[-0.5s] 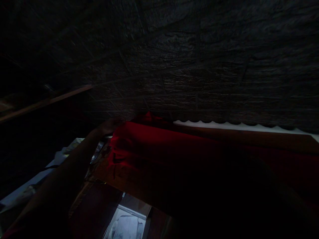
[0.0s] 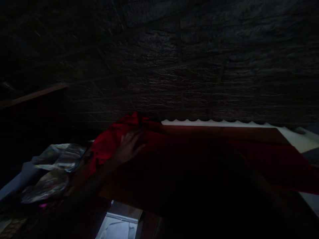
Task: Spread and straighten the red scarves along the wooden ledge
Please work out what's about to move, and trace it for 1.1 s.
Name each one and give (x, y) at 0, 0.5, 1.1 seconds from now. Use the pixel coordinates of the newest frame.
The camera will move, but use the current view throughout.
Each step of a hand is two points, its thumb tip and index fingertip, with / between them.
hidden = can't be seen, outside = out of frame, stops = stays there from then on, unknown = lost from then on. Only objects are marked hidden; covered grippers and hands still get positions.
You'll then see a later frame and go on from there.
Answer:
long red scarf: (177, 154) (174, 158) (167, 154)
left hand: (142, 143)/(143, 132) (138, 158)/(150, 148) (137, 155)/(145, 143)

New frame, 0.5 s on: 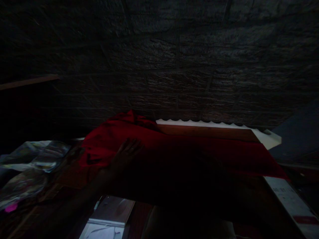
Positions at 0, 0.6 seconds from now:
long red scarf: (167, 154) (160, 151)
left hand: (132, 155)/(145, 146) (131, 151)/(140, 140)
right hand: (203, 169)/(194, 159) (190, 168)/(185, 156)

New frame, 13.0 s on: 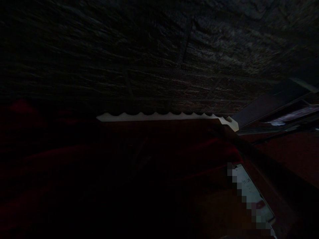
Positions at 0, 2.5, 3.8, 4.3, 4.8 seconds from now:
long red scarf: (112, 163) (114, 169) (103, 172) (104, 168) (106, 166)
right hand: (208, 130)/(208, 131) (129, 146)/(130, 145) (129, 145)/(131, 138) (127, 143)/(129, 137) (128, 144)/(125, 143)

